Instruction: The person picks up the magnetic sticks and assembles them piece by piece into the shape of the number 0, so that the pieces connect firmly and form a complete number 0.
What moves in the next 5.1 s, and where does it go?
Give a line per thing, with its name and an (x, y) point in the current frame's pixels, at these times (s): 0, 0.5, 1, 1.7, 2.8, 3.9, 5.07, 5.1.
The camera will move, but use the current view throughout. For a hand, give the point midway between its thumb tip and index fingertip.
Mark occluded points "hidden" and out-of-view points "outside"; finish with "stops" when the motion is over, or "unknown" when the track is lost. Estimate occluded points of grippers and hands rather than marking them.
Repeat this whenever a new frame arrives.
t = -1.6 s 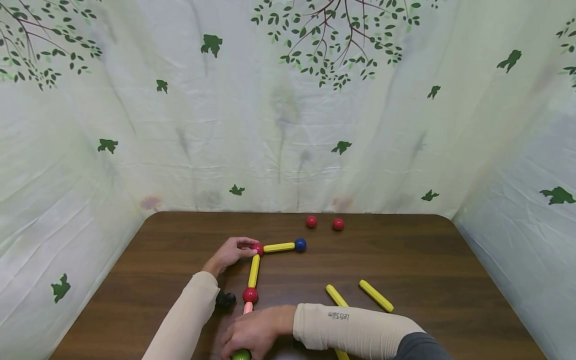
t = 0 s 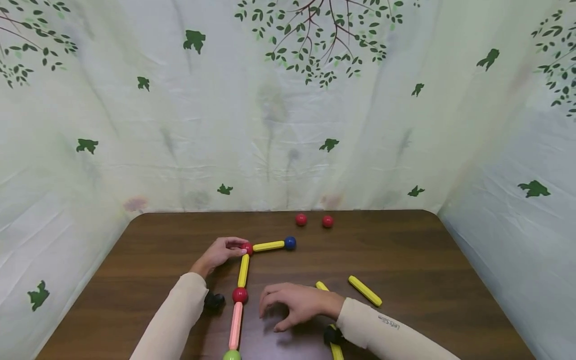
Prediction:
yellow magnetic stick: (337, 350) (337, 350) (346, 346) (323, 343) (268, 348) stops
right hand: (259, 323) (301, 311) (332, 349) (316, 342) (264, 350) (259, 350) (280, 275) (282, 271)

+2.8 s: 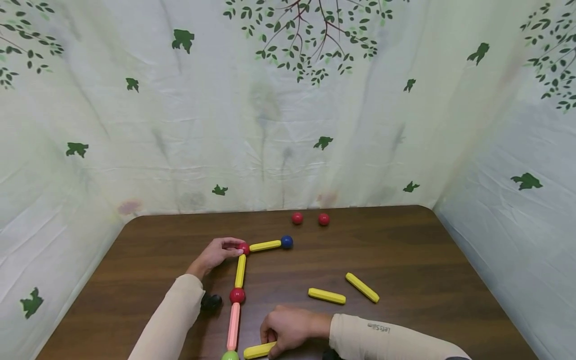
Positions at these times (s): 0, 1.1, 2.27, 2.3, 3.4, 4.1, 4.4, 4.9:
left hand: (236, 247) (235, 247) (235, 247) (235, 247) (235, 247) (227, 251) (225, 287) (226, 343)
right hand: (261, 351) (256, 352) (276, 275) (278, 271) (312, 220) stops

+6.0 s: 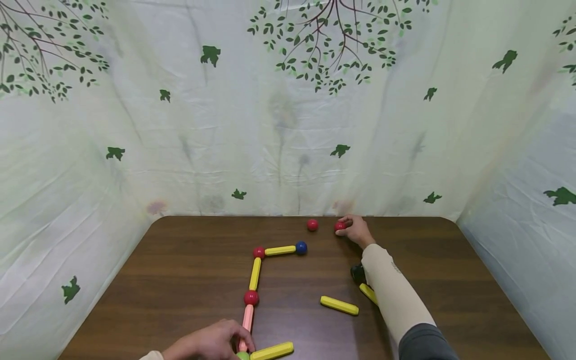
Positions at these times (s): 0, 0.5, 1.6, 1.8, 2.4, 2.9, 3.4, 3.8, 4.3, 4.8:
red ball: (340, 228) (340, 227) (304, 301) (301, 329) (298, 347) (304, 351) (299, 352) (299, 350) (300, 342) (300, 349)
right hand: (329, 227) (329, 227) (297, 303) (294, 327) (290, 346) (294, 351) (291, 351) (289, 350) (290, 343) (291, 351)

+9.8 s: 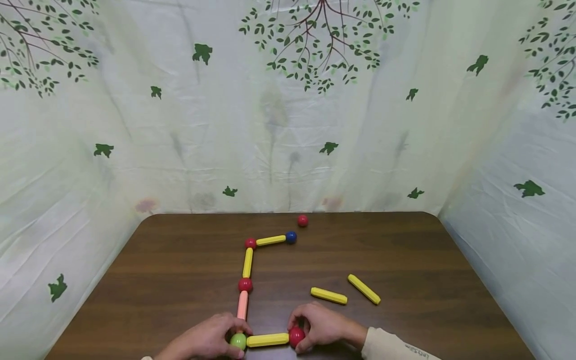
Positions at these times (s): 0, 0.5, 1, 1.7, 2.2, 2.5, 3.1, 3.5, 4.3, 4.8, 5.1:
yellow magnetic stick: (329, 295) (328, 295) (327, 294) (326, 293) (314, 293) (306, 294) (301, 302) stops
left hand: (239, 346) (264, 335) (288, 336) (289, 335) (289, 334) (289, 336) stops
right hand: (284, 340) (294, 316) (307, 295) (307, 292) (298, 284) (292, 282) (289, 289) (287, 290) (288, 289) (295, 239) (293, 220)

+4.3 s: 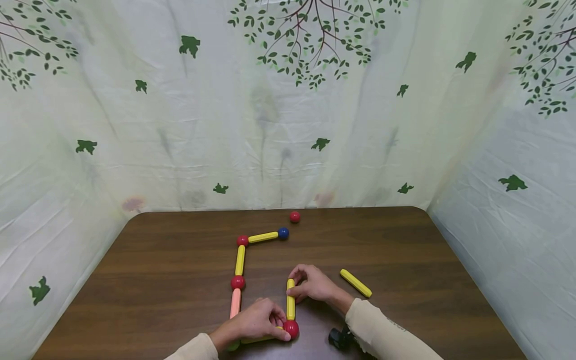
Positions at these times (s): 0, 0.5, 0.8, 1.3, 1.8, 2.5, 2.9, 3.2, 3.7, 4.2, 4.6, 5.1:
red ball: (294, 217) (294, 217) (294, 216) (294, 218) (302, 228) (292, 263) (290, 272) stops
right hand: (281, 286) (287, 235) (285, 217) (283, 219) (291, 230) (280, 263) (278, 270) (277, 272) (275, 272) (277, 271) (313, 264) (336, 278)

